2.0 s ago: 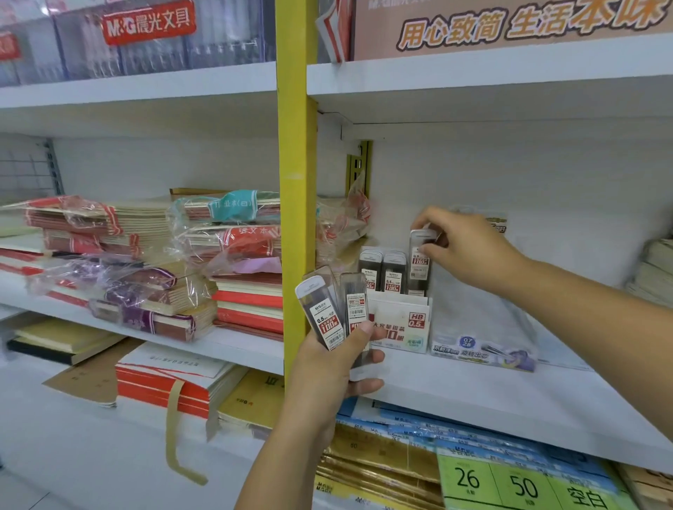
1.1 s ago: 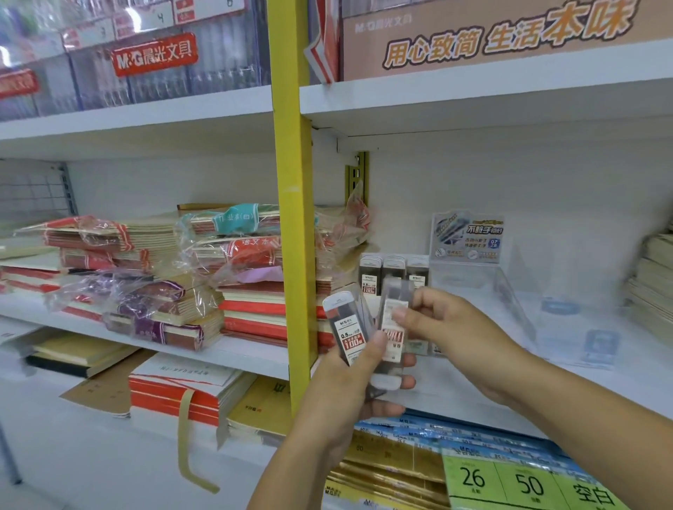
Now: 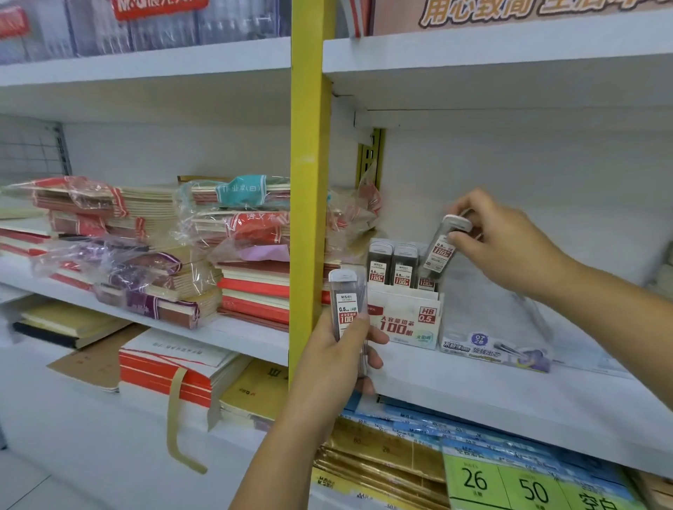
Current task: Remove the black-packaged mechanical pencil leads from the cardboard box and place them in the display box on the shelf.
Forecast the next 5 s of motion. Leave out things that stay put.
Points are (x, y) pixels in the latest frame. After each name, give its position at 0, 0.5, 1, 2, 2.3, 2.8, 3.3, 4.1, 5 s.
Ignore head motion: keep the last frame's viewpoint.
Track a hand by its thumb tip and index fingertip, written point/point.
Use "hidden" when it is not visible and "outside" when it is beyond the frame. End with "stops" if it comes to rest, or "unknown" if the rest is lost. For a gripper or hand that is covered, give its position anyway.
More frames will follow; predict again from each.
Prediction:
black pencil lead case: (443, 248) (432, 266) (432, 266) hidden hidden hidden hidden hidden hidden
black pencil lead case: (346, 307) (349, 309) (392, 323) (432, 260) (429, 270) stops
black pencil lead case: hidden hidden (374, 311) (355, 307) (359, 305) (376, 320) (378, 328) (381, 250) (381, 270)
left hand: (364, 308)/(372, 302) (359, 313)/(366, 303) (400, 336)/(401, 323) (357, 321)/(369, 312) (359, 319)/(372, 312) (377, 330)/(380, 314) (372, 334)/(343, 289) (397, 327)/(393, 281) outside
right hand: (448, 233)/(451, 219) (432, 247)/(429, 238) (397, 309)/(396, 282) (431, 244)/(433, 222) (432, 258)/(431, 248) (406, 296)/(397, 296) (396, 333)/(392, 315) (381, 246)/(383, 213) (470, 494)/(459, 491)

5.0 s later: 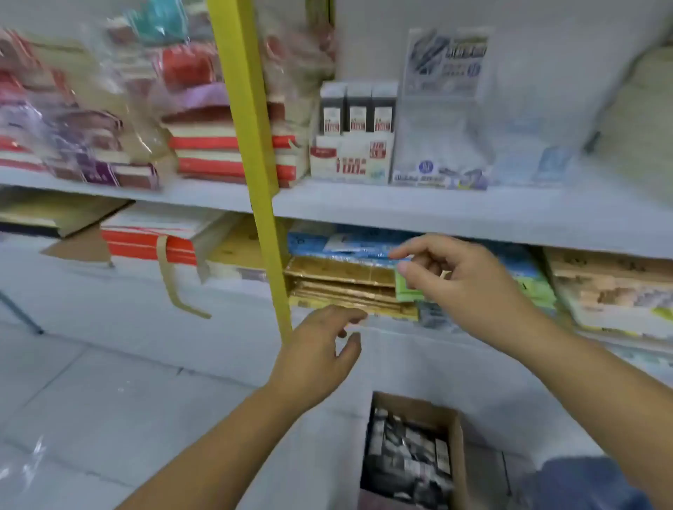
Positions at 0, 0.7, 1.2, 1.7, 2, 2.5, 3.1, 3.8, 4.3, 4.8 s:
black pencil lead case: hidden hidden hidden (391, 443) (392, 388) (387, 299) (376, 219) (370, 214) (342, 198) (357, 50)
black pencil lead case: hidden hidden hidden hidden hidden hidden hidden (321, 201) (296, 164) (288, 122)
black pencil lead case: hidden hidden hidden hidden hidden hidden hidden (300, 199) (270, 162) (266, 124)
black pencil lead case: hidden hidden hidden hidden hidden hidden hidden (285, 205) (253, 173) (253, 139)
left hand: (356, 333)/(367, 315) (366, 480)/(367, 460) (368, 476)/(373, 454) (368, 478)/(371, 455) (400, 414)/(398, 399) (395, 331)/(393, 318) (383, 251)/(372, 222) (331, 225)/(326, 206) (295, 179)/(298, 167) (291, 142)/(290, 127)
right hand: (398, 267)/(388, 264) (392, 492)/(393, 457) (383, 488)/(381, 467) (390, 438)/(389, 420) (393, 387)/(387, 370) (391, 303)/(378, 243) (372, 205)/(375, 140) (377, 189)/(378, 179) (367, 193)/(347, 191) (354, 68)/outside

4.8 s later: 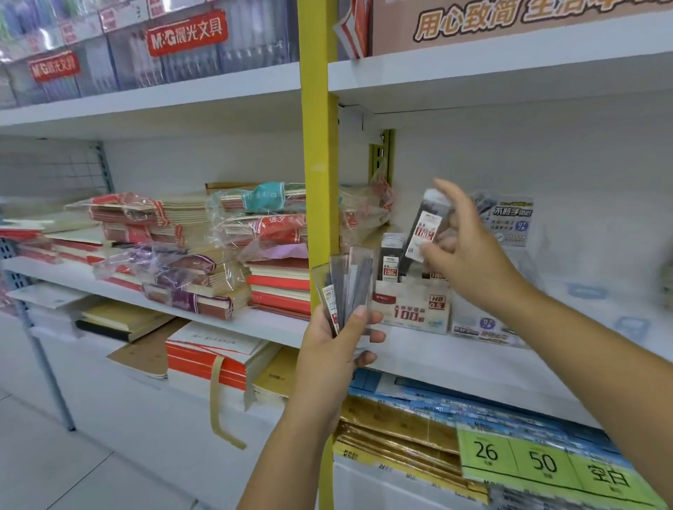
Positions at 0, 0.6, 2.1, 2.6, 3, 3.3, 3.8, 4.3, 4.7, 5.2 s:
black pencil lead case: (424, 233) (392, 263) (389, 261) hidden hidden hidden hidden hidden hidden hidden
black pencil lead case: (360, 286) (358, 283) (405, 337) (393, 250) (391, 264) (390, 263) (390, 263) (390, 263) hidden hidden
black pencil lead case: (341, 289) (341, 288) (353, 295) (345, 297) (355, 301) (376, 317) (400, 326) (418, 301) (395, 251) (391, 262)
black pencil lead case: (328, 301) (327, 300) (335, 306) (326, 305) (331, 309) (356, 319) (336, 321) (339, 312) (338, 306) (349, 307)
left hand: (362, 306)/(362, 292) (355, 301)/(357, 288) (373, 315)/(374, 307) (345, 307)/(353, 296) (347, 313)/(354, 302) (376, 326)/(382, 310) (378, 333)/(369, 320) (357, 311)/(360, 303) (343, 310)/(353, 301) (352, 310)/(359, 308)
right hand: (420, 245)/(429, 181) (392, 249)/(384, 229) (404, 335)/(394, 309) (391, 246)/(388, 212) (398, 251)/(389, 227) (379, 289)/(374, 293) (421, 323)/(416, 299) (406, 301)/(405, 249) (387, 244)/(394, 223) (397, 245)/(392, 229)

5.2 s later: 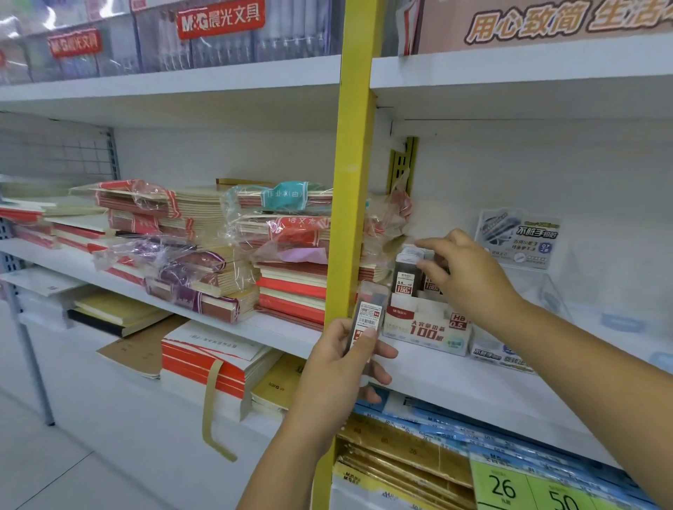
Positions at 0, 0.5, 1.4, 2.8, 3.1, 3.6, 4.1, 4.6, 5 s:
black pencil lead case: (367, 320) (449, 284) (467, 247) (433, 276) stops
left hand: (371, 323)/(378, 322) (428, 316)/(436, 295) (440, 330)/(437, 285) outside outside outside outside outside outside
right hand: (419, 258)/(413, 241) (471, 253)/(470, 236) (463, 243)/(480, 210) outside outside outside outside outside outside

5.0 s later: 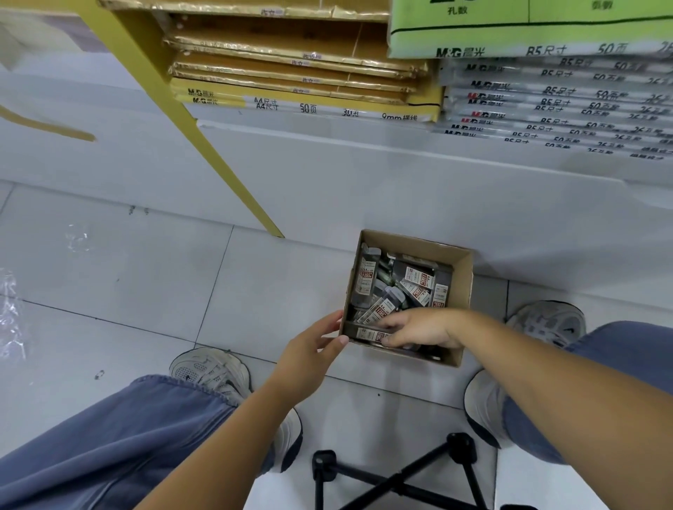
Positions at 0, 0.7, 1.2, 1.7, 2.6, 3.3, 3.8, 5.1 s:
black pencil lead case: (370, 334) (380, 324) (418, 251) hidden hidden hidden hidden hidden
left hand: (345, 334)/(351, 308) (346, 331)/(349, 308) (397, 293)/(407, 264) unknown
right hand: (381, 345)/(368, 327) (380, 349)/(367, 318) (374, 276)/(366, 241) unknown

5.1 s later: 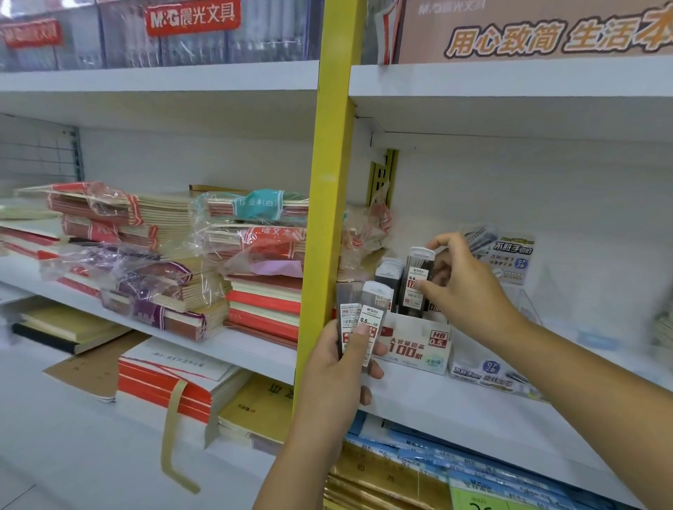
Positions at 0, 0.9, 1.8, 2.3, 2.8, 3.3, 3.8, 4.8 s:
black pencil lead case: (416, 281) (415, 303) hidden hidden hidden hidden hidden hidden
black pencil lead case: (370, 319) (433, 270) (419, 289) (413, 297) (413, 297) (413, 297) (413, 297) hidden
black pencil lead case: (348, 319) (351, 326) (392, 325) (442, 373) (456, 276) (441, 300) (486, 348) hidden
left hand: (361, 318)/(377, 318) (356, 324)/(374, 322) (385, 337)/(397, 321) (411, 338)/(410, 323) (424, 356)/(419, 309) (421, 362)/(423, 315) outside outside
right hand: (412, 282)/(425, 250) (447, 249)/(453, 242) (418, 276)/(404, 251) (429, 364)/(432, 343) (451, 269)/(466, 241) (442, 287)/(442, 268) outside outside

